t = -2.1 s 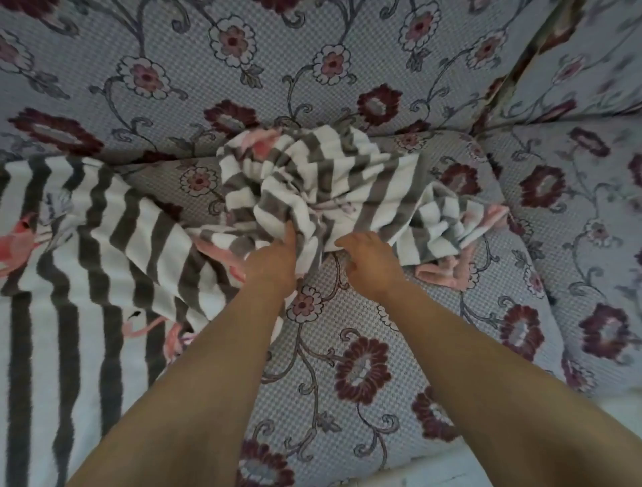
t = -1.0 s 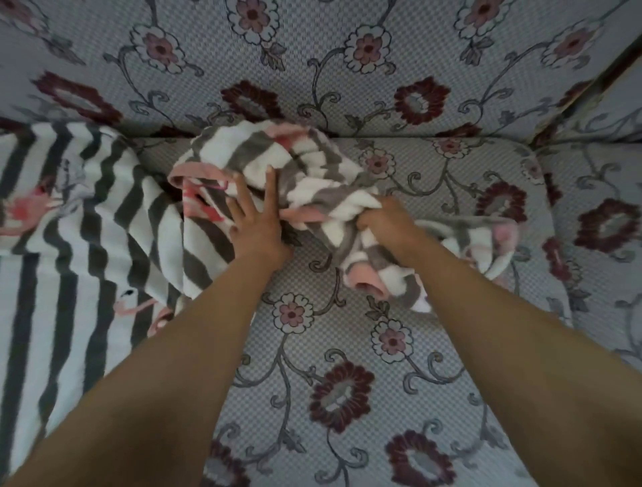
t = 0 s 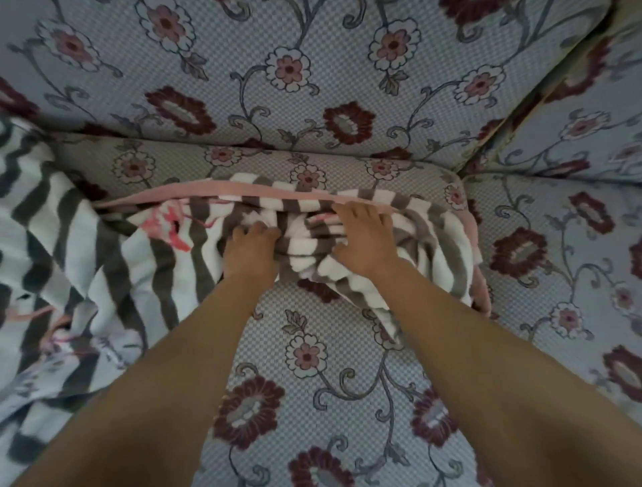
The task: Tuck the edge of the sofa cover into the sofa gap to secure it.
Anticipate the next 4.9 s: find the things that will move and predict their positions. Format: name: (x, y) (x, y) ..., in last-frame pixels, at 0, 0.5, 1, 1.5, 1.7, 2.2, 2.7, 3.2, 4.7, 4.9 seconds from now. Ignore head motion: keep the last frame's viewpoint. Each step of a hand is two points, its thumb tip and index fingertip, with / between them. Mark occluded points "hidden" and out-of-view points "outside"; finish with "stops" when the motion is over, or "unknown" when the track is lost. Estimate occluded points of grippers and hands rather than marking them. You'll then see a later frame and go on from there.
striped flamingo sofa cover: (176, 261) (167, 315) (204, 340) (198, 309) (196, 300) (142, 277) (158, 273) (182, 281) (167, 253) (168, 257)
left hand: (268, 256)/(273, 240) (313, 383)/(320, 353) (188, 289)/(202, 242) (175, 264)/(192, 226) (170, 258)/(191, 230) (88, 196)/(95, 190) (83, 199)/(111, 185) (119, 192)/(122, 179) (33, 133)/(42, 116) (36, 133)/(46, 114)
right hand: (333, 247)/(336, 203) (386, 333)/(374, 333) (303, 242)/(303, 248) (329, 219)/(331, 200) (276, 271)/(272, 250) (310, 184)/(319, 162) (249, 217)/(249, 220) (241, 215)/(236, 216) (249, 154)/(253, 155) (225, 148)/(232, 153)

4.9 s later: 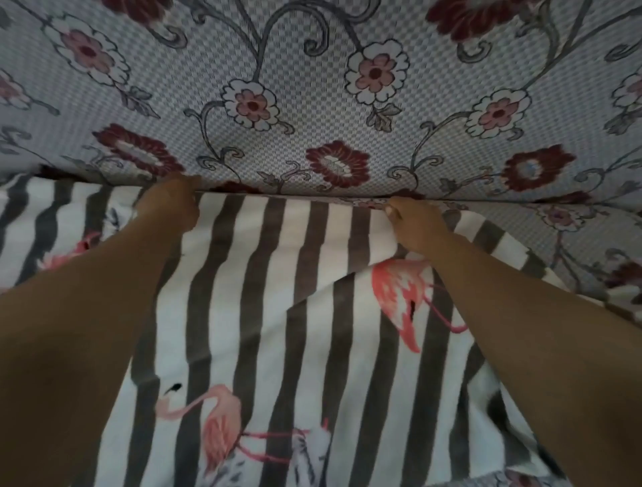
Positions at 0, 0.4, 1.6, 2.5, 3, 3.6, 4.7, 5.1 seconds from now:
striped flamingo sofa cover: (326, 336) (321, 325) (265, 308) (235, 301) (252, 303) (270, 296) (327, 324) (352, 356)
left hand: (191, 199)/(197, 177) (192, 188)/(189, 181) (111, 201)/(114, 178) (115, 188)/(112, 188) (130, 197)/(115, 185) (213, 205)/(211, 190) (397, 336)/(397, 309) outside/(392, 458)
right hand: (392, 205)/(391, 209) (380, 215)/(384, 210) (237, 208)/(242, 191) (238, 223)/(241, 197) (237, 222)/(239, 196) (245, 220)/(248, 193) (428, 313)/(408, 285) outside/(471, 456)

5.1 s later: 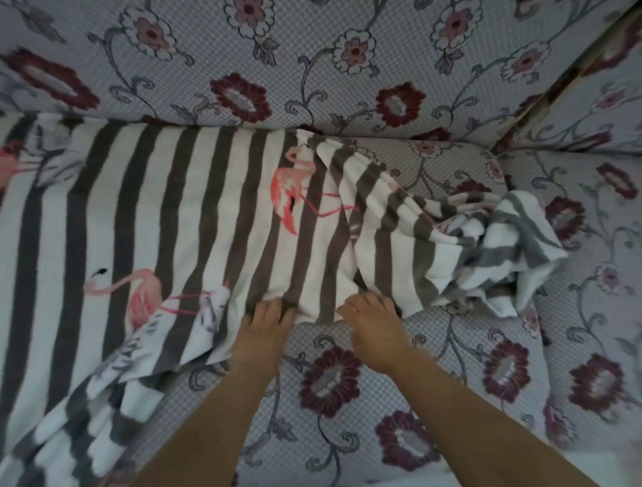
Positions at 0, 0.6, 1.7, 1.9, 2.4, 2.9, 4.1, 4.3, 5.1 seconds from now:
striped flamingo sofa cover: (251, 246) (281, 240) (234, 187) (258, 230) (323, 301) (334, 287) (374, 284) (330, 294) (239, 350)
left hand: (273, 353)/(285, 321) (191, 201)/(185, 196) (273, 207)/(283, 198) (306, 282)/(319, 279) (423, 342)/(414, 309) (463, 301)/(444, 260) (385, 347)/(388, 334) (299, 408)/(308, 383) outside
right hand: (356, 331)/(338, 309) (426, 281)/(423, 243) (403, 241)/(389, 199) (441, 259)/(415, 241) (516, 281)/(507, 245) (488, 261)/(499, 239) (453, 367)/(431, 349) (375, 429)/(353, 405) outside/(321, 450)

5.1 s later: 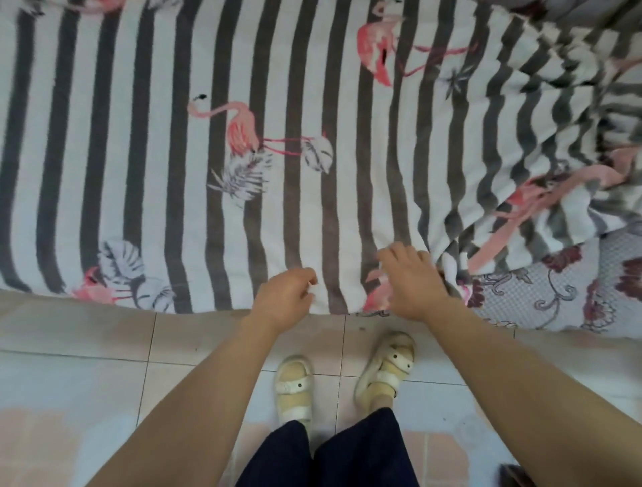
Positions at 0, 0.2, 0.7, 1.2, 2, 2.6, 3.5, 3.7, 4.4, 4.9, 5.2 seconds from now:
striped flamingo sofa cover: (321, 161) (316, 169) (291, 188) (295, 187) (430, 157) (559, 128) (603, 127) (629, 128) outside outside outside
left hand: (309, 291)/(314, 281) (235, 285)/(217, 272) (221, 307)/(214, 296) (241, 334)/(237, 334) (543, 228)/(548, 222) (638, 232)/(623, 231) outside outside outside outside outside
right hand: (389, 297)/(379, 262) (355, 312)/(330, 288) (305, 313)/(315, 298) (346, 333)/(327, 319) (595, 241)/(585, 228) outside outside outside outside outside outside

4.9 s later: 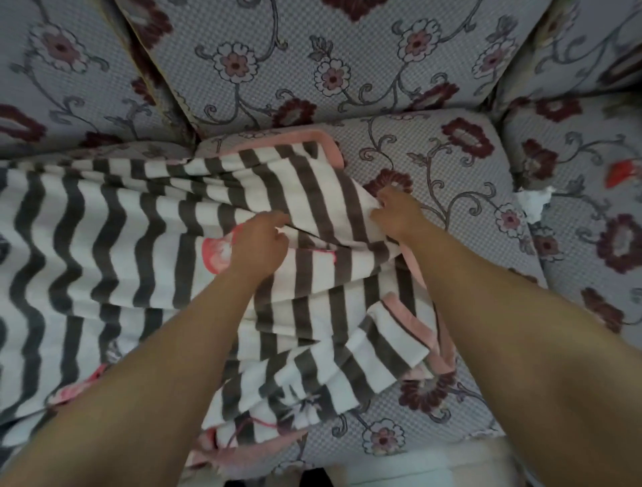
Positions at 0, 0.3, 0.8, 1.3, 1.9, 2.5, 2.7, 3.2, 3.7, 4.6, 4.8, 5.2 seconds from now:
striped flamingo sofa cover: (191, 281) (254, 292) (242, 288) (213, 290) (214, 288) (223, 273) (241, 263) (216, 265) (229, 257) (119, 323) (126, 284) (222, 243)
left hand: (278, 234)/(285, 218) (268, 212)/(265, 180) (253, 244)/(256, 236) (233, 222)/(234, 178) (220, 131)/(219, 122) (238, 52)/(234, 66) (256, 98)/(252, 79) (143, 178)/(143, 157) (168, 172)/(160, 168) (69, 199)/(79, 199) (54, 112)/(58, 103) (198, 110)/(195, 109)
right hand: (374, 211)/(377, 202) (358, 220)/(364, 207) (331, 215)/(341, 228) (344, 136)/(321, 147) (432, 96)/(456, 26) (475, 94)/(476, 93) (446, 113)/(451, 110) (396, 167)/(406, 169) (381, 157)/(387, 156) (439, 131)/(431, 137) (466, 69)/(476, 67) (419, 106)/(423, 100)

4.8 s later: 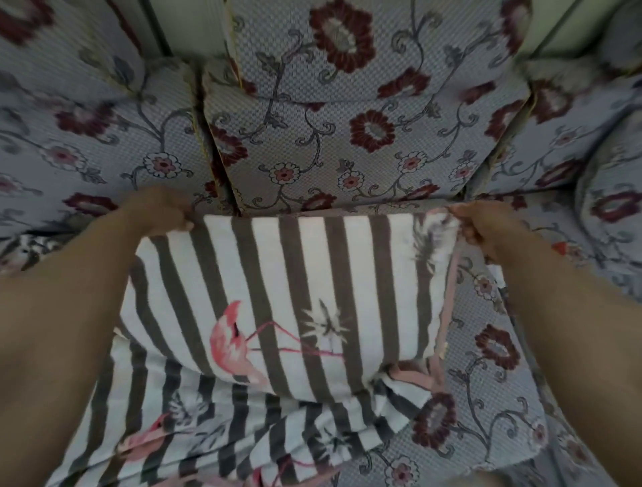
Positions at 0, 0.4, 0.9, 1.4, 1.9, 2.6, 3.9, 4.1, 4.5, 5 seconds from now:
striped flamingo sofa cover: (236, 346) (272, 307) (288, 291) (316, 287) (326, 274) (320, 284) (140, 335) (126, 322) (143, 300) (132, 297)
left hand: (187, 225)/(183, 216) (258, 207)/(254, 204) (301, 228)/(295, 205) (346, 227)/(347, 209) (357, 218)/(356, 197) (354, 219)/(354, 203) (100, 267)/(103, 247) (73, 252)/(83, 239) (89, 228)/(99, 220) (105, 235)/(104, 223)
right hand: (453, 210)/(459, 213) (417, 209)/(420, 205) (398, 221)/(394, 211) (413, 216)/(418, 221) (410, 202)/(411, 201) (388, 212)/(392, 198) (162, 250)/(164, 243) (153, 233)/(157, 232) (168, 216)/(175, 219) (167, 222)/(170, 205)

